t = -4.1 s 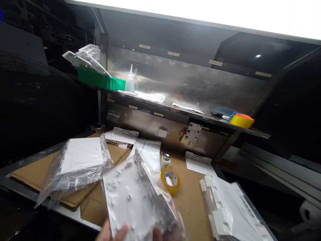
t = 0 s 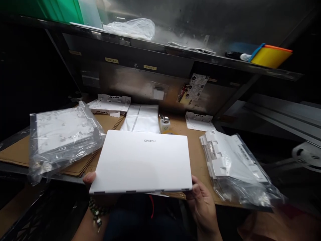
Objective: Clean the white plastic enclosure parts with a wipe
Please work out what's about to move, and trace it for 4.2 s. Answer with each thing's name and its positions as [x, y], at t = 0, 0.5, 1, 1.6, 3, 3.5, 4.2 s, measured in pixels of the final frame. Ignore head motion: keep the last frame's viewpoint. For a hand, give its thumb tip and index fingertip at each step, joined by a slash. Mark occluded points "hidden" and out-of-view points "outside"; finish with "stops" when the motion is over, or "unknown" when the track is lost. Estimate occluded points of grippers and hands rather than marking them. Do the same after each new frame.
white plastic enclosure part: [143, 162] [145, 162] [138, 167] [145, 170] [126, 146] [127, 145] [127, 144]
small white wipe: hidden hidden hidden hidden [167, 117] [164, 118] [127, 154]
left hand: [92, 166]/[114, 153] [100, 161]/[116, 149] unknown
right hand: [192, 184]/[185, 174] [193, 181]/[187, 169] [186, 175]/[181, 168] [182, 175]/[178, 170] [167, 117]/[168, 118] [164, 119]/[167, 119] [130, 154]/[127, 148]

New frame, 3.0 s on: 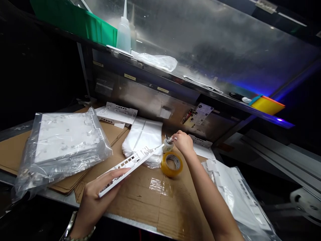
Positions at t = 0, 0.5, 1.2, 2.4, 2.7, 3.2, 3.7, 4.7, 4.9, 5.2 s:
white plastic enclosure part: [131, 167] [133, 167] [136, 167] [146, 181] [146, 185] [160, 174] [141, 172] [129, 170] [123, 172] [120, 175]
small white wipe: [172, 139] [169, 139] [139, 183] [165, 179] [196, 161] [187, 187] [132, 210] [165, 186] [170, 181] [171, 183]
left hand: [123, 182]/[127, 171] [126, 179]/[130, 171] [130, 181]/[138, 173] [135, 195]/[144, 192] [136, 203]/[144, 199] [123, 188]/[119, 149] [128, 162]/[136, 155] [105, 159]/[118, 151] [92, 159]/[108, 144] [90, 160]/[103, 147]
right hand: [172, 139]/[173, 139] [169, 141]/[172, 140] [142, 183]/[140, 176] [169, 180]/[164, 179] [196, 164]/[194, 165] [186, 191]/[183, 185] [138, 218]/[135, 207] [163, 190]/[161, 186] [177, 184]/[174, 179] [178, 186]/[174, 181]

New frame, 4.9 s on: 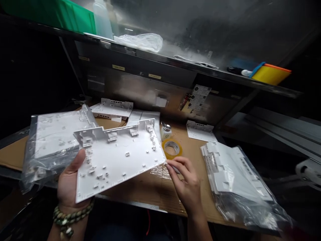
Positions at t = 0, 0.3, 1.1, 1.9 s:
white plastic enclosure part: [119, 159] [118, 162] [128, 186] [139, 177]
small white wipe: [166, 164] [167, 165] [177, 154] [148, 155]
left hand: [84, 148]/[101, 135] [84, 151]/[98, 139] [85, 163]/[103, 148] [142, 169]/[136, 150]
right hand: [173, 166]/[169, 161] [174, 168]/[170, 163] [182, 158]/[178, 153] [154, 162]/[151, 154]

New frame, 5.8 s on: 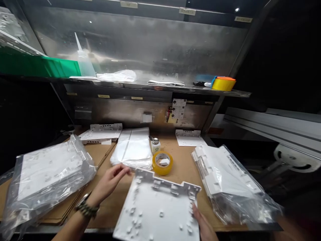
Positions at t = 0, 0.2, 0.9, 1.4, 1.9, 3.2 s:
white plastic enclosure part: hidden [189, 197] [195, 193] [182, 203] [166, 214] hidden
clear plastic bag: hidden [134, 147] [136, 148] [136, 147] [142, 150] [151, 160]
left hand: [126, 173]/[127, 175] [136, 157]/[134, 155] [132, 147]/[128, 147] [136, 152]/[133, 148] [144, 158]/[139, 152] [148, 175]/[143, 172]

